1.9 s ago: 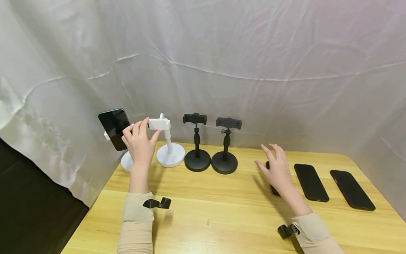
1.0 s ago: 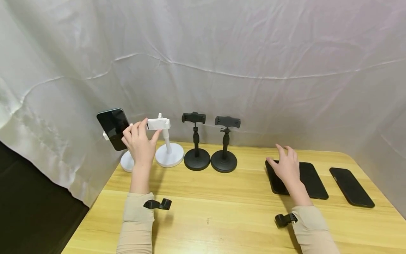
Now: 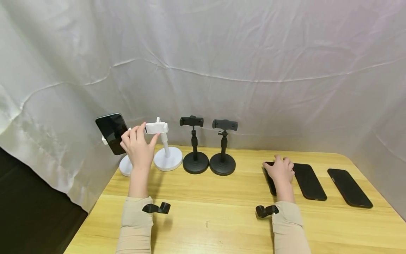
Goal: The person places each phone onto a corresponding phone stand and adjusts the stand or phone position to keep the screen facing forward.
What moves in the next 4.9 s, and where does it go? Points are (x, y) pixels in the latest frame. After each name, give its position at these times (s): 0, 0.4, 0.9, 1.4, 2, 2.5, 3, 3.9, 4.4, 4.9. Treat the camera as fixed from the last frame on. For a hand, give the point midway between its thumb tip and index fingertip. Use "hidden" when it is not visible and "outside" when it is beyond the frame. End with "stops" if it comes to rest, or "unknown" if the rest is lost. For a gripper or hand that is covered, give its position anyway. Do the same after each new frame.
black smartphone: (274, 179) (275, 179) (275, 179) (275, 178) (275, 179) (274, 176) (274, 170) (275, 162) (276, 158) (274, 155)
right hand: (271, 158) (270, 161) (269, 162) (269, 163) (270, 162) (269, 158) (270, 151) (273, 144) (274, 140) (273, 137)

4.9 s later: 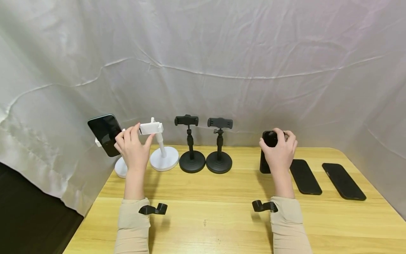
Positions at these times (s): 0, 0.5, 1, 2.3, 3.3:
black smartphone: (269, 152) (267, 150) (260, 148) (233, 154) (213, 162)
right hand: (268, 134) (265, 132) (258, 132) (226, 141) (204, 151)

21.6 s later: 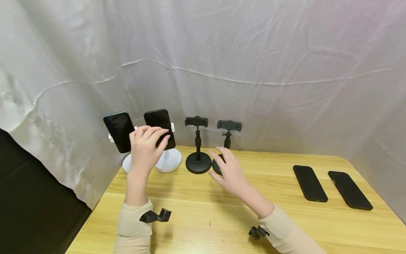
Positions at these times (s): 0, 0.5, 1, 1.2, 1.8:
left hand: (169, 133) (182, 135) (188, 132) (190, 131) (190, 127)
right hand: (210, 162) (229, 163) (245, 164) (250, 166) (263, 166)

